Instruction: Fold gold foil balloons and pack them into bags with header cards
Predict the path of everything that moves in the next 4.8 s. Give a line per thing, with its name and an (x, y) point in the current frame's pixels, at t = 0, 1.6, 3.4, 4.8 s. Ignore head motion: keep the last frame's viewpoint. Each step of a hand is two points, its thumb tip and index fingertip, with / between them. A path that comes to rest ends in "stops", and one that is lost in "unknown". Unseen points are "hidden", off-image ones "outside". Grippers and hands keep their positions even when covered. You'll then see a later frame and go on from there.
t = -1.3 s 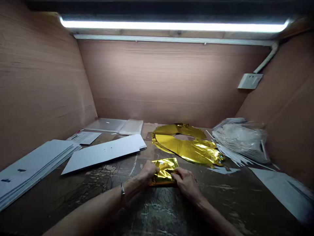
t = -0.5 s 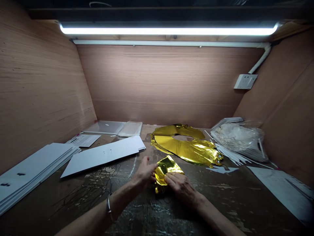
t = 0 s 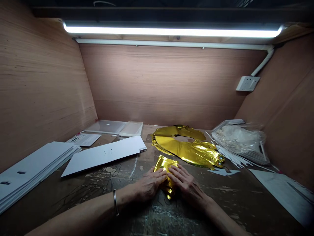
small folded gold foil balloon: (166, 173) (166, 168) (178, 169) hidden
white printed header card: (105, 154) (105, 154) (125, 161) (177, 187)
left hand: (161, 183)/(173, 178) (161, 177)/(161, 181) (118, 170)/(123, 164) (169, 203)/(174, 182)
right hand: (174, 182)/(166, 176) (173, 179)/(170, 180) (187, 168)/(182, 169) (176, 177)/(182, 182)

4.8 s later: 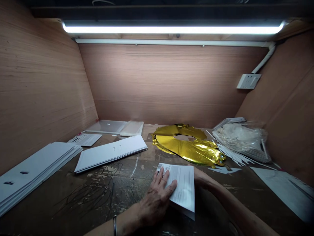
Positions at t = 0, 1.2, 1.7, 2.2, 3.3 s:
white printed header card: (179, 186) (175, 181) (150, 124) (151, 78) (198, 87)
left hand: (171, 202)/(176, 181) (165, 173)/(166, 163) (179, 159)/(195, 162) (212, 187)/(230, 206) (207, 207)/(204, 211)
right hand: (177, 175)/(183, 181) (183, 177)/(178, 173) (160, 119)/(157, 123) (158, 92)/(162, 88) (195, 101)/(197, 103)

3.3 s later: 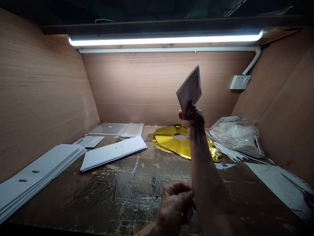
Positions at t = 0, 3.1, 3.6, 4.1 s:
white printed header card: (189, 90) hidden hidden (159, 146)
left hand: (198, 193)/(196, 197) (126, 130)/(124, 130) (125, 125)/(123, 125) (136, 134)/(136, 133)

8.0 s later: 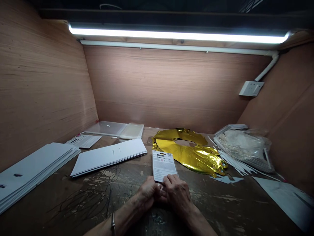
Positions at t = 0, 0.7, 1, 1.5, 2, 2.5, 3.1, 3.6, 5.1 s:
white printed header card: (164, 167) (156, 172) (156, 170) (158, 163) (160, 157) (160, 166) (160, 170) (164, 176) (162, 177)
clear plastic bag: (164, 167) (158, 176) (157, 176) (160, 167) (162, 158) (161, 169) (161, 173) (165, 181) (163, 181)
thin white straw: hidden hidden hidden (195, 165) (181, 162) (177, 182) hidden hidden hidden
left hand: (162, 194)/(168, 181) (162, 189)/(161, 172) (166, 182)/(164, 178) unknown
right hand: (165, 185)/(163, 184) (238, 166)/(240, 168) unknown

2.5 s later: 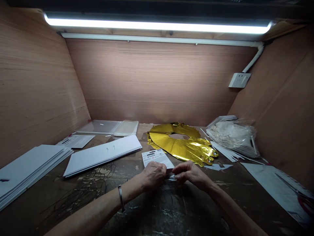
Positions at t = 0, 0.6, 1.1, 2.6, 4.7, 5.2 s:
white printed header card: (157, 161) (157, 165) (160, 170) (159, 171) (75, 141) (77, 142)
clear plastic bag: (158, 163) (158, 167) (162, 175) (160, 174) (75, 141) (77, 142)
left hand: (161, 173)/(162, 175) (167, 168)/(162, 164) (170, 177)/(167, 163) (164, 189)/(165, 190) (89, 136)/(83, 138) (163, 141)/(163, 134)
right hand: (175, 176)/(172, 175) (177, 180)/(174, 183) (179, 233)/outside (181, 194)/(174, 196) (166, 155)/(166, 157) (167, 148)/(167, 142)

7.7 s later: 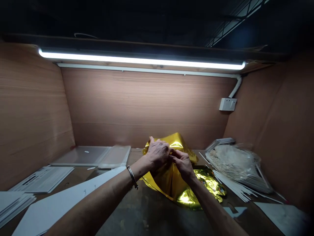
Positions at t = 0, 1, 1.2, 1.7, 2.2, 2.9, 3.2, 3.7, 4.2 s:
ring-shaped gold foil balloon: (171, 170) (164, 206) (171, 230) (146, 223) (159, 218) outside outside outside outside
left hand: (169, 150)/(166, 152) (145, 159)/(145, 154) (146, 161)/(149, 157) (139, 152)/(141, 157) (143, 165)/(146, 173) outside outside outside outside
right hand: (169, 154)/(166, 154) (167, 171)/(168, 161) (172, 170)/(169, 168) (174, 204)/(173, 167) (185, 191)/(178, 183) outside outside outside outside

